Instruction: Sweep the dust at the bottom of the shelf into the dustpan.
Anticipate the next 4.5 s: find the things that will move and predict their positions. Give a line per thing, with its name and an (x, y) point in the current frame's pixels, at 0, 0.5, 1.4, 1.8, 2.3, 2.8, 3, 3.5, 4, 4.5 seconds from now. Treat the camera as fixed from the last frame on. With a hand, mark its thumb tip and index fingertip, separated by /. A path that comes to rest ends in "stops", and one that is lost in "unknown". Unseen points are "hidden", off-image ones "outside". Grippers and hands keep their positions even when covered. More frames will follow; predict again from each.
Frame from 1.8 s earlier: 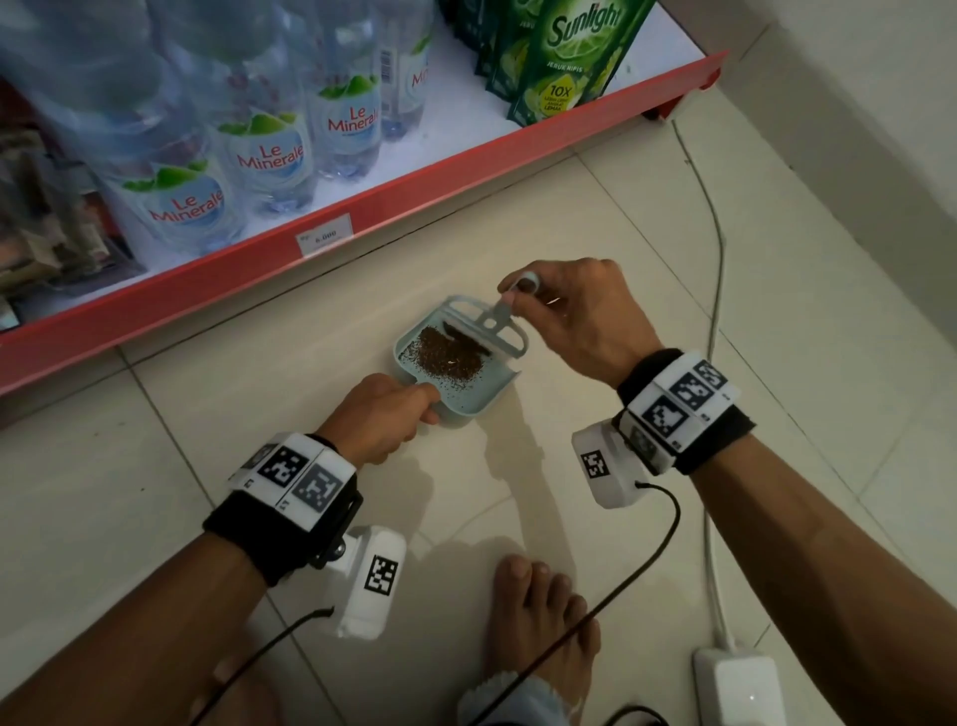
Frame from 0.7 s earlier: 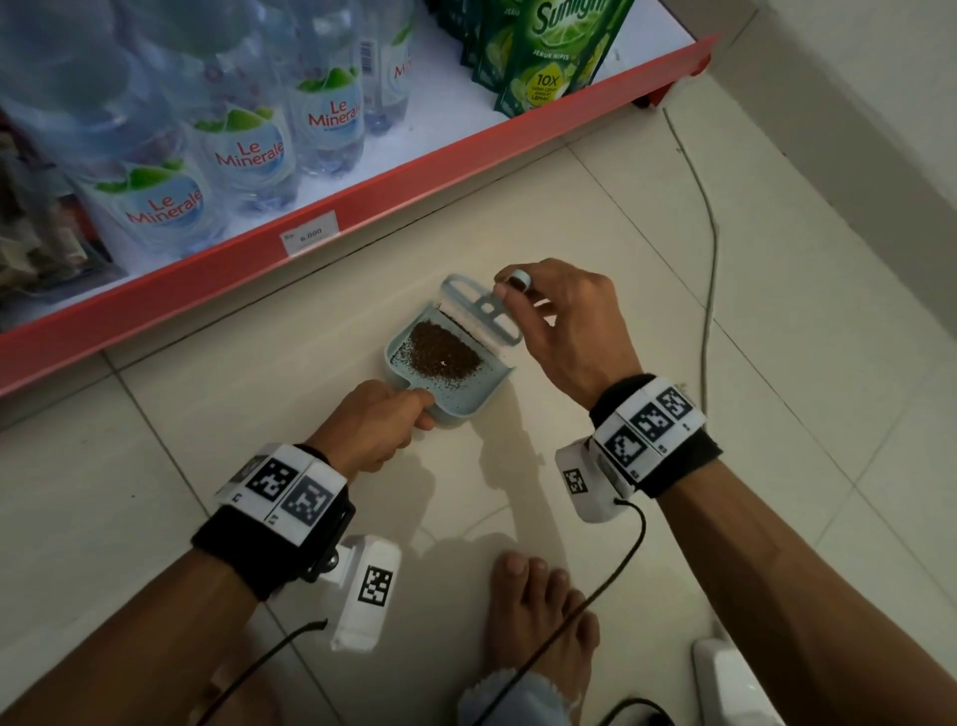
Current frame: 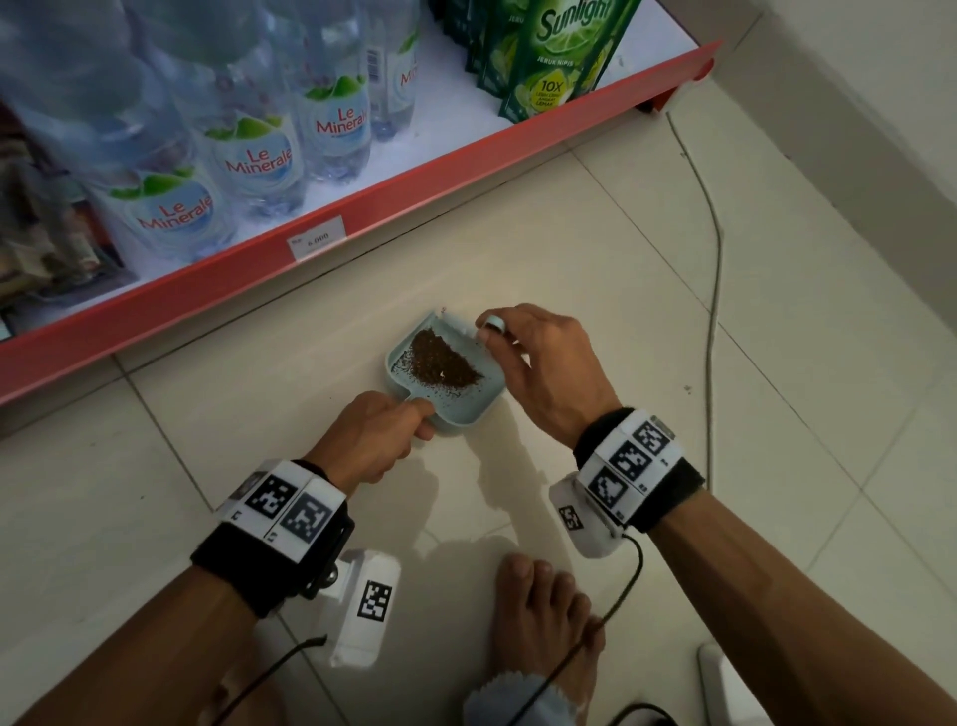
small light blue dustpan: (446, 370) (423, 386) (388, 406) (373, 413) (343, 443) (337, 446) (328, 452) (350, 465) (373, 464) (385, 461)
small light blue hand brush: (478, 335) (498, 236) (458, 304) (556, 287) (492, 325) (443, 355) (447, 305) (492, 342) (466, 332) (483, 260)
left hand: (431, 399)/(433, 435) (399, 422)/(396, 464) (360, 449)/(360, 491) (340, 460)/(344, 497) (309, 485)/(306, 525) (302, 489)/(293, 530) (295, 501)/(290, 541) (314, 518)/(307, 563) (337, 515)/(329, 557) (346, 511)/(341, 548)
right hand: (487, 328)/(483, 330) (531, 236)/(515, 229) (496, 311)/(479, 306) (581, 299)/(571, 287) (521, 317)/(510, 307) (480, 352)/(471, 342) (489, 287)/(478, 279) (541, 309)/(536, 313) (482, 285)/(478, 282) (509, 226)/(500, 225)

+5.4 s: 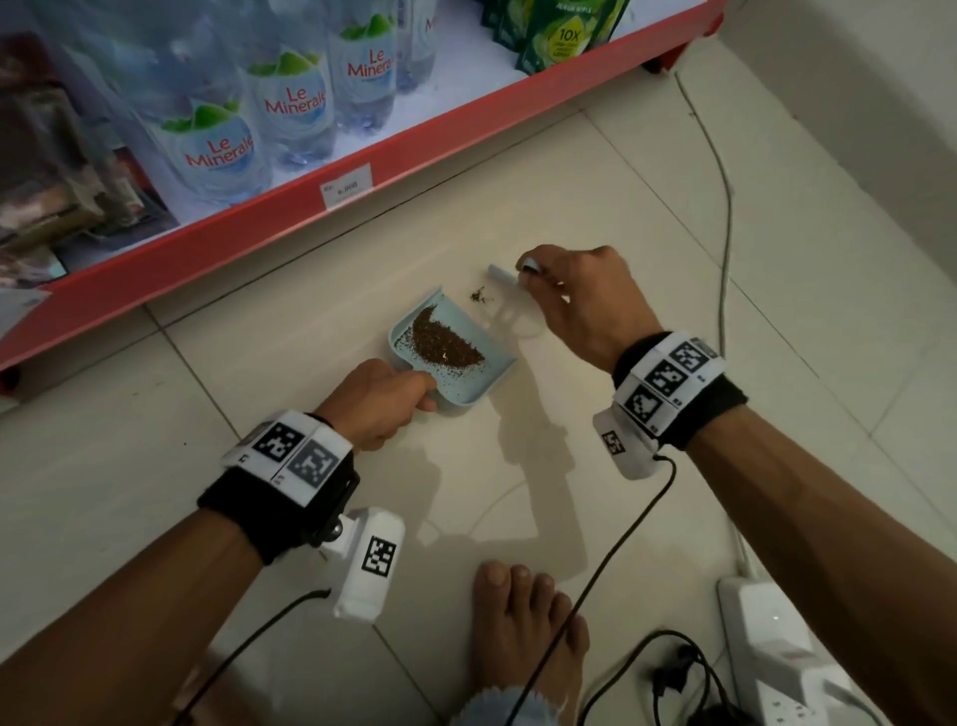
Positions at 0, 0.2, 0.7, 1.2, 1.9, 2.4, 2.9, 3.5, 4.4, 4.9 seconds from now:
small light blue dustpan: (449, 350) (451, 349) (443, 356) (433, 363) (418, 373) (408, 382) (397, 390) (389, 401) (380, 405) (247, 422)
small light blue hand brush: (508, 278) (490, 307) (476, 304) (470, 302) (477, 288) (463, 311) (443, 323) (423, 374) (405, 375) (207, 381)
left hand: (430, 377)/(432, 405) (431, 380)/(436, 405) (424, 385)/(428, 411) (413, 396)/(417, 420) (398, 406)/(403, 432) (387, 417)/(389, 444) (375, 428)/(378, 452) (365, 437)/(368, 460) (356, 445)/(359, 474) (233, 489)/(228, 540)
right hand: (531, 270)/(526, 279) (529, 252)/(524, 264) (507, 253)/(504, 266) (501, 253)/(498, 266) (496, 278)/(492, 282) (484, 299)/(479, 303) (462, 321)/(453, 324) (444, 339)/(436, 349) (417, 365)/(413, 379) (206, 336)/(207, 354)

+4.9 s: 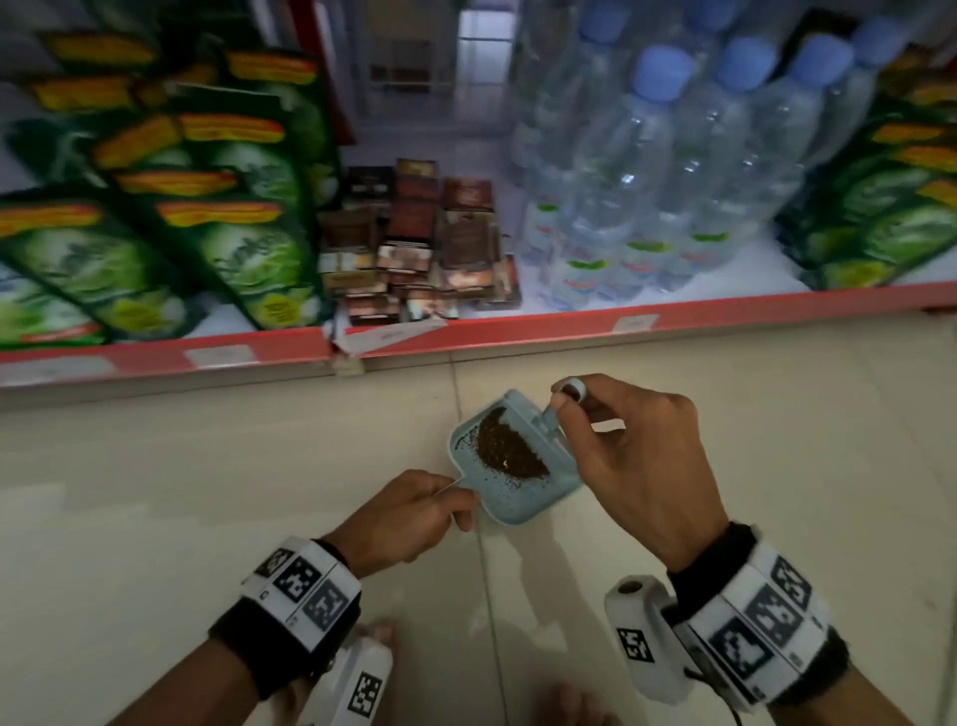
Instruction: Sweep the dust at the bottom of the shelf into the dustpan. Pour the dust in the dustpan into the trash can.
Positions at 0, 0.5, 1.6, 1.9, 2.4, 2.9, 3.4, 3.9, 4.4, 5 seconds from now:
small light blue dustpan: (513, 458) (129, 520) outside hidden hidden hidden hidden hidden hidden hidden
small light blue hand brush: (546, 425) (41, 499) hidden hidden hidden hidden hidden hidden hidden hidden
left hand: (480, 500)/(467, 536) (99, 634)/(132, 667) outside unknown
right hand: (562, 398)/(553, 408) (11, 437)/(66, 458) unknown

